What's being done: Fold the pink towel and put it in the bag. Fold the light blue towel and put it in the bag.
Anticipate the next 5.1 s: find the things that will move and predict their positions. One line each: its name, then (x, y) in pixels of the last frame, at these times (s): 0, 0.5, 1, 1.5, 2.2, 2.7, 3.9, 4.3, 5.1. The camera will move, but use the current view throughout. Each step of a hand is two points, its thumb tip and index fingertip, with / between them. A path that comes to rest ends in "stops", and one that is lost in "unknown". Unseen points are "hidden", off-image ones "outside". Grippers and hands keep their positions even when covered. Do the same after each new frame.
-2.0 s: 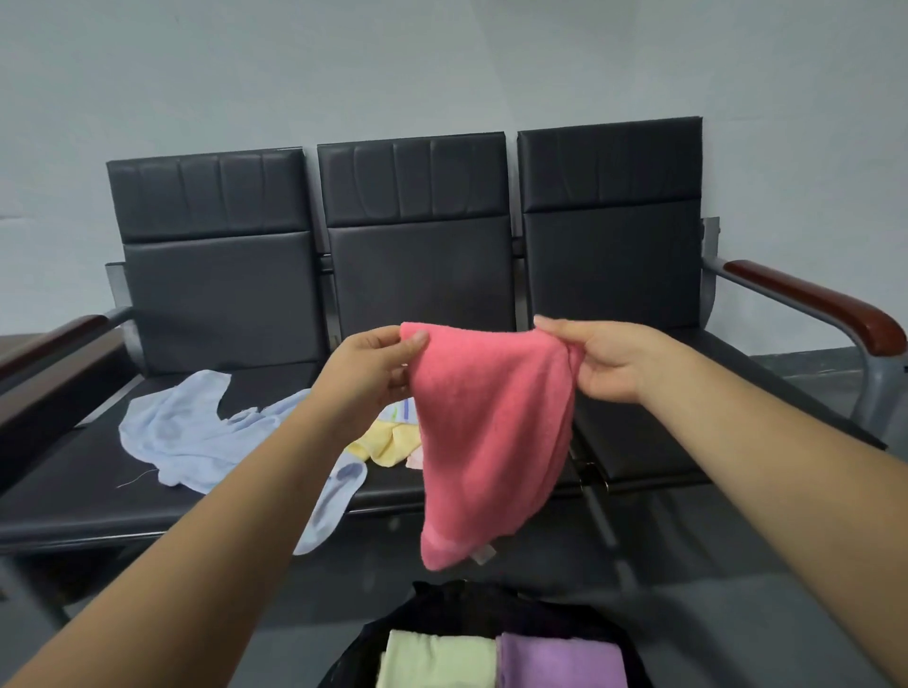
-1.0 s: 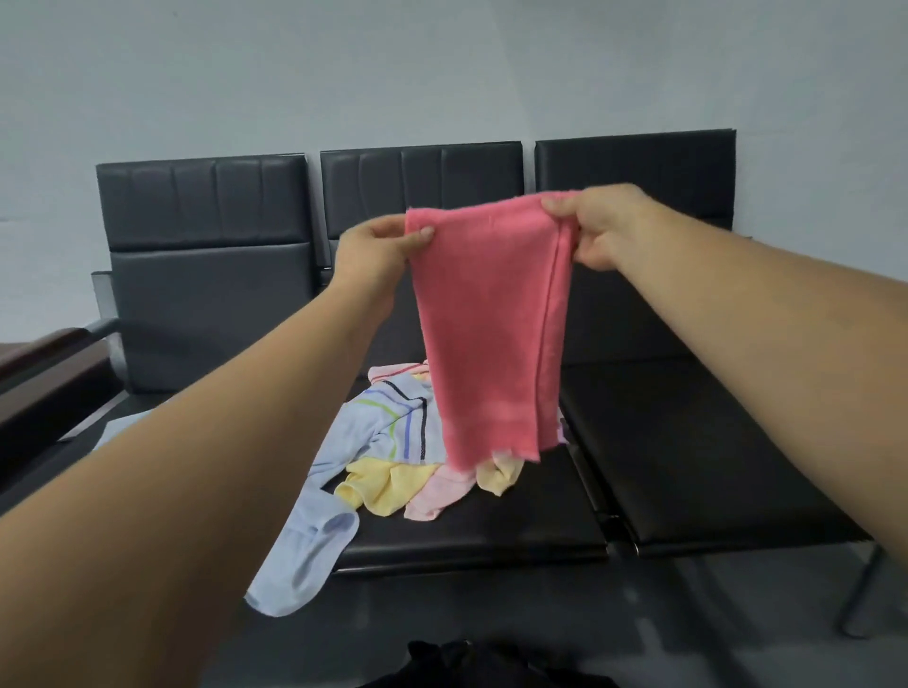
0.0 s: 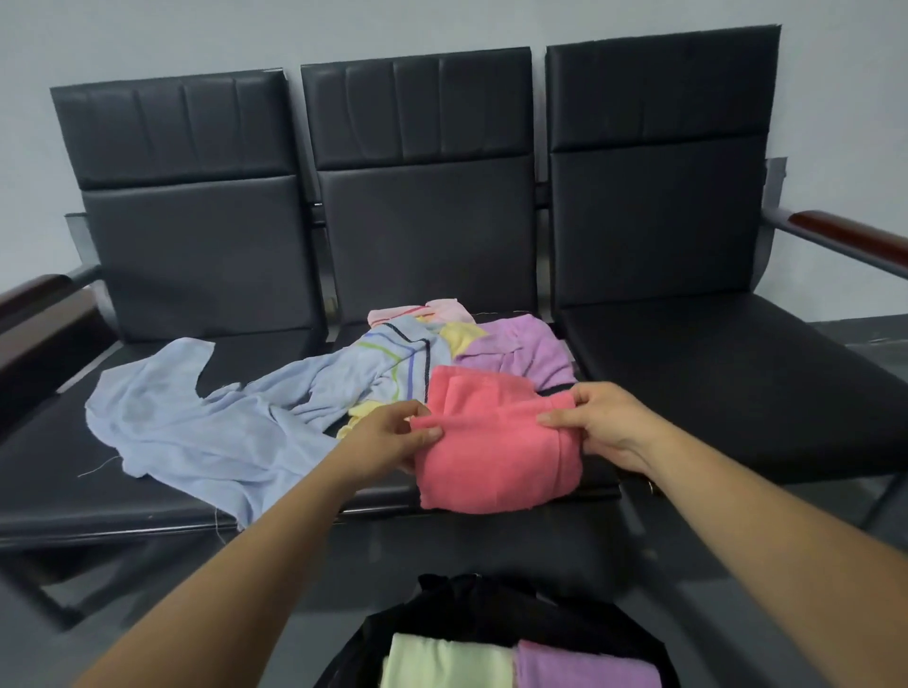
bright pink towel: (497, 447) (489, 421) (489, 423) (489, 418) (487, 626) outside (438, 674) stops
light blue striped towel: (376, 367) (376, 367) (376, 367) (376, 367) (376, 367) (376, 367) (376, 367) (349, 376) (354, 337)
left hand: (441, 433)/(429, 438) (440, 361)/(435, 364) (462, 387)/(439, 403) (463, 374)/(458, 376) (447, 584)/(445, 566) (409, 661)/(412, 656) (346, 431)/(351, 428) (372, 389)/(366, 367) (387, 323)/(370, 328)
right hand: (537, 428)/(547, 416) (514, 371)/(520, 365) (505, 384)/(531, 390) (520, 386)/(515, 387) (525, 602)/(528, 585) outside/(501, 675) (437, 406)/(442, 406) (430, 386)/(454, 377) (453, 261)/(438, 259)

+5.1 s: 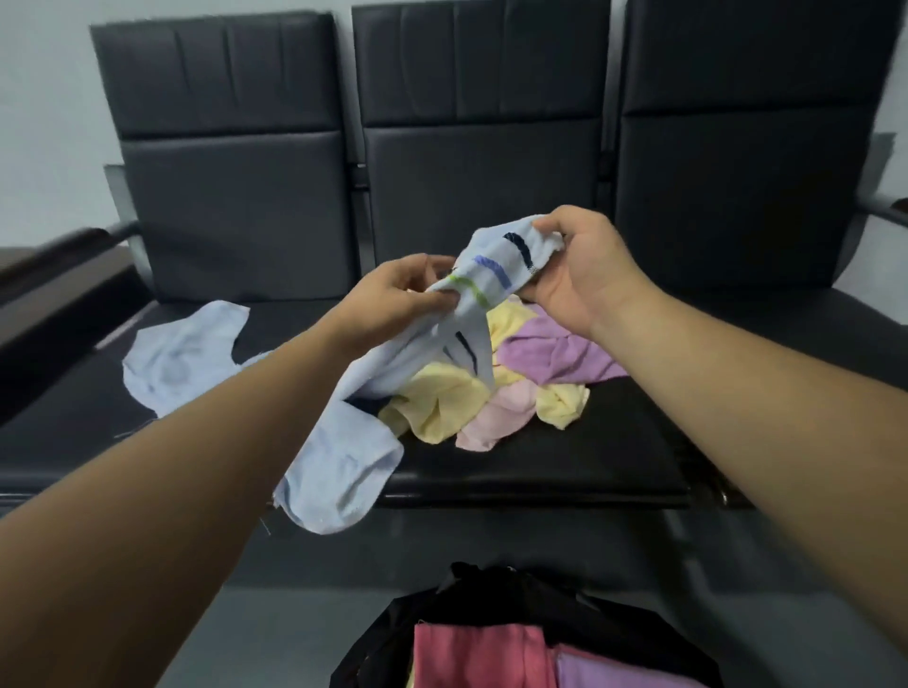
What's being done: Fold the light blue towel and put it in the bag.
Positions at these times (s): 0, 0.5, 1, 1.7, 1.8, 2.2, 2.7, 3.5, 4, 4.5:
light blue striped towel: (454, 312) (518, 287) (542, 320) (575, 247) (659, 276) (765, 470) (855, 632) (785, 516) (669, 497) (651, 551)
left hand: (449, 300)/(431, 305) (583, 202)/(607, 150) (518, 289)/(516, 282) outside outside outside outside outside/(538, 1) outside outside/(617, 22)
right hand: (532, 234)/(514, 231) (699, 44)/(702, 32) (835, 25)/(826, 3) outside outside outside outside outside outside (709, 35)/(721, 70)

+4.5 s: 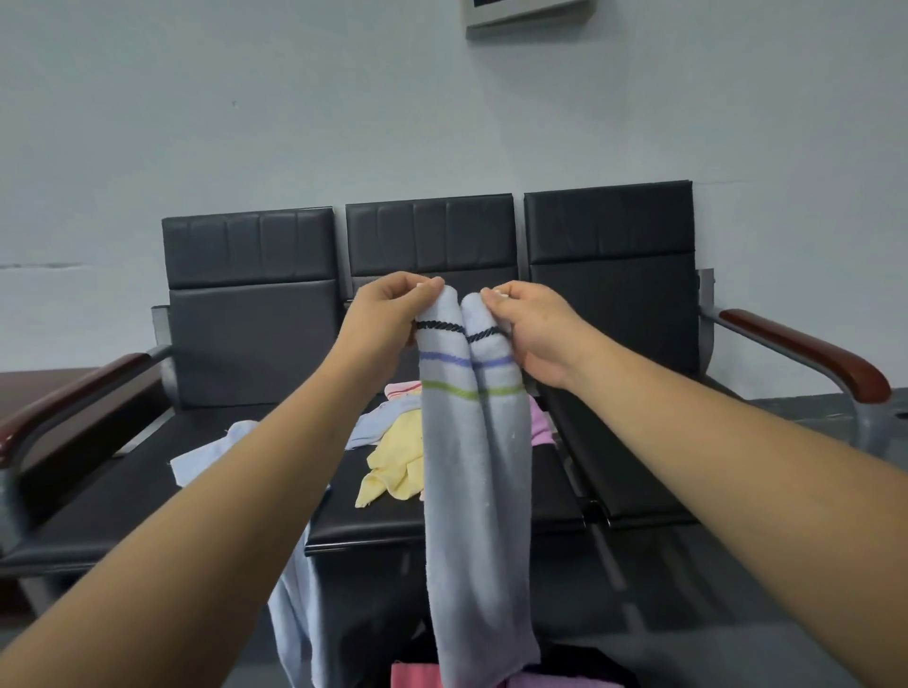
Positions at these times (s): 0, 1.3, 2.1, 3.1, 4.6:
light blue striped towel: (477, 482) (476, 525) (471, 500) (494, 501) (491, 478)
left hand: (441, 283)/(443, 297) (431, 367)/(455, 378) (457, 435)/(470, 431) (470, 452)/(480, 454) (437, 424)/(435, 430)
right hand: (480, 293)/(482, 307) (502, 419)/(502, 415) (498, 457)/(483, 465) (513, 437)/(498, 432) (536, 421)/(534, 415)

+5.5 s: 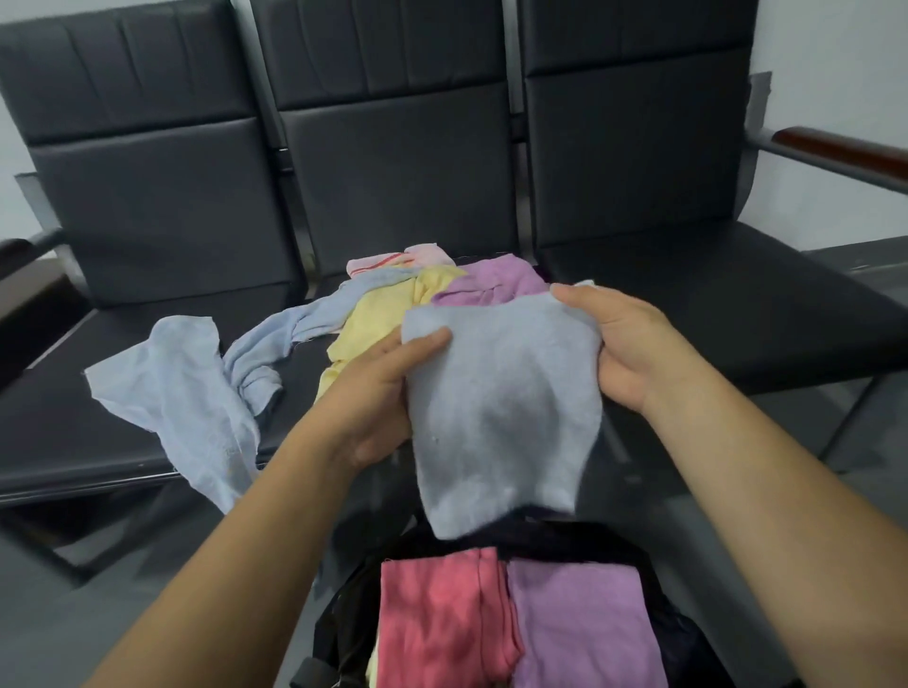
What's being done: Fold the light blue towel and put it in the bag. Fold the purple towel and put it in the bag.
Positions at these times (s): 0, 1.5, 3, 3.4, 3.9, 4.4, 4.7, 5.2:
light blue striped towel: (502, 407) (551, 392) (579, 609) stops
purple towel: (491, 281) (491, 281) (491, 281) (469, 279) (457, 269) (452, 286) (512, 322) (576, 311)
left hand: (447, 332)/(468, 321) (511, 348)/(519, 330) (458, 423)/(461, 423) (392, 388)/(384, 364) (392, 389)/(388, 377) (484, 335)/(458, 283) (511, 330)/(519, 330) (473, 321)/(478, 345)
right hand: (550, 289)/(549, 289) (636, 339)/(623, 340) (536, 407)/(530, 414) (479, 318)/(481, 316) (481, 279)/(480, 287) (512, 269)/(511, 279) (565, 287)/(565, 304) (603, 288)/(581, 270)

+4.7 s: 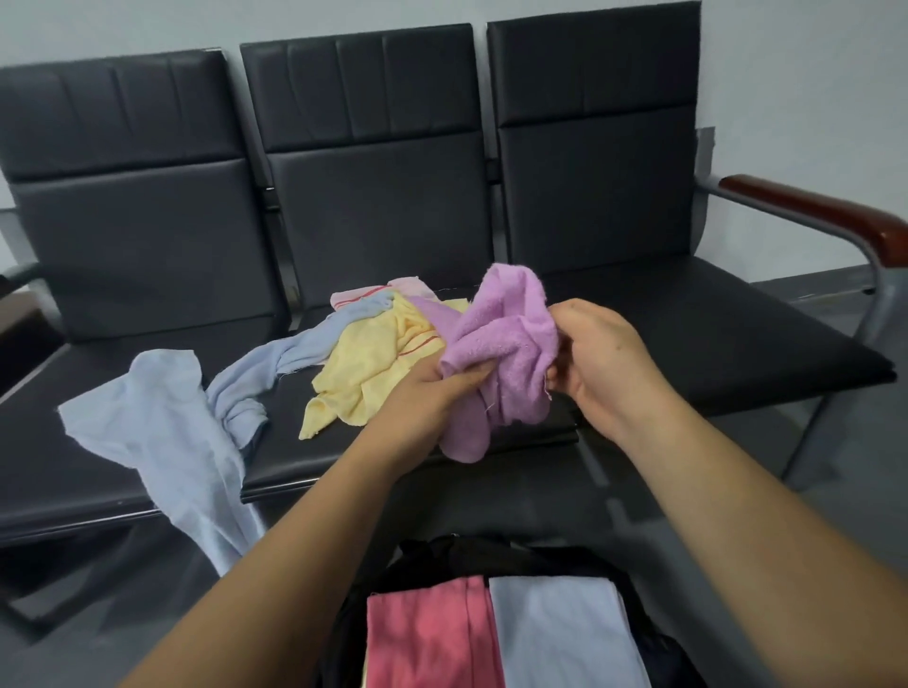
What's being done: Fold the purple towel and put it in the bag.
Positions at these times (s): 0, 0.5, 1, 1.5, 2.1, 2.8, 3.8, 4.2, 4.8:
purple towel: (498, 355) (545, 341) (520, 424) (511, 430) (523, 509) (522, 503) (546, 501) (538, 503) (526, 526)
left hand: (494, 360)/(501, 360) (459, 352)/(464, 374) (490, 377)/(497, 358) (453, 374)/(476, 397) (515, 427)/(527, 432) (479, 407)/(496, 389) (465, 390)/(476, 393) (479, 438)/(498, 435) (512, 434)/(492, 437)
right hand: (541, 321)/(542, 336) (575, 321)/(555, 305) (542, 412)/(528, 424) (517, 415)/(518, 414) (508, 415)/(498, 421) (542, 365)/(515, 387) (551, 376)/(565, 381) (559, 349)/(540, 369) (522, 420)/(521, 422)

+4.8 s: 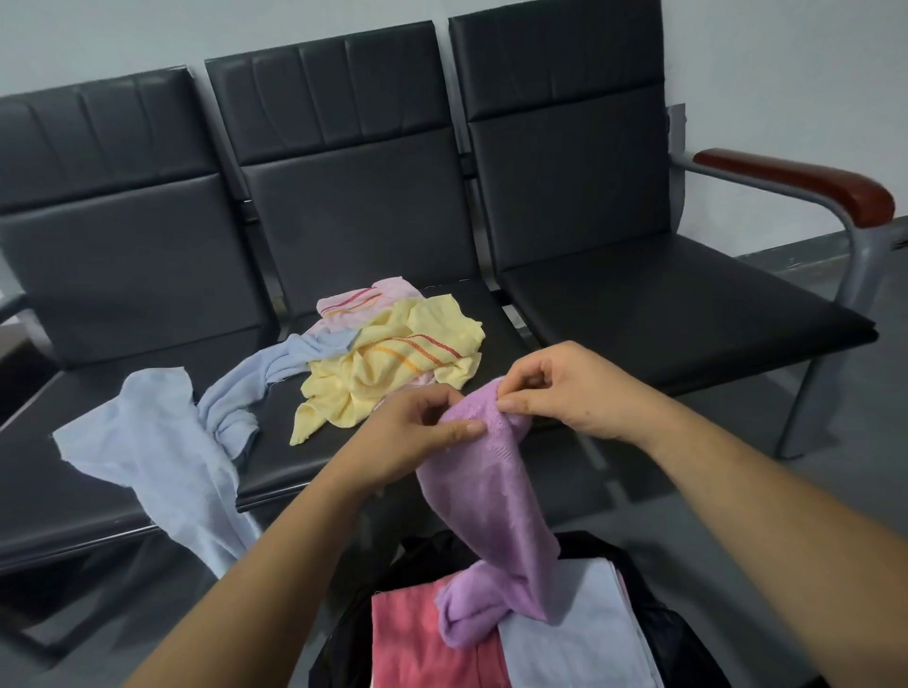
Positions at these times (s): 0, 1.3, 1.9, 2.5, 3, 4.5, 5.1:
purple towel: (490, 504) (500, 477) (500, 500) (483, 515) (501, 462) (448, 325) (470, 385)
left hand: (487, 420)/(471, 425) (414, 416)/(391, 415) (443, 425)/(461, 412) (468, 402)/(458, 431) (428, 370)/(421, 392) (341, 20)/(387, 76) (383, 171)/(440, 197)
right hand: (498, 405)/(496, 407) (575, 339)/(591, 358) (535, 367)/(528, 356) (473, 396)/(469, 397) (544, 322)/(541, 322) outside (495, 150)/(465, 208)

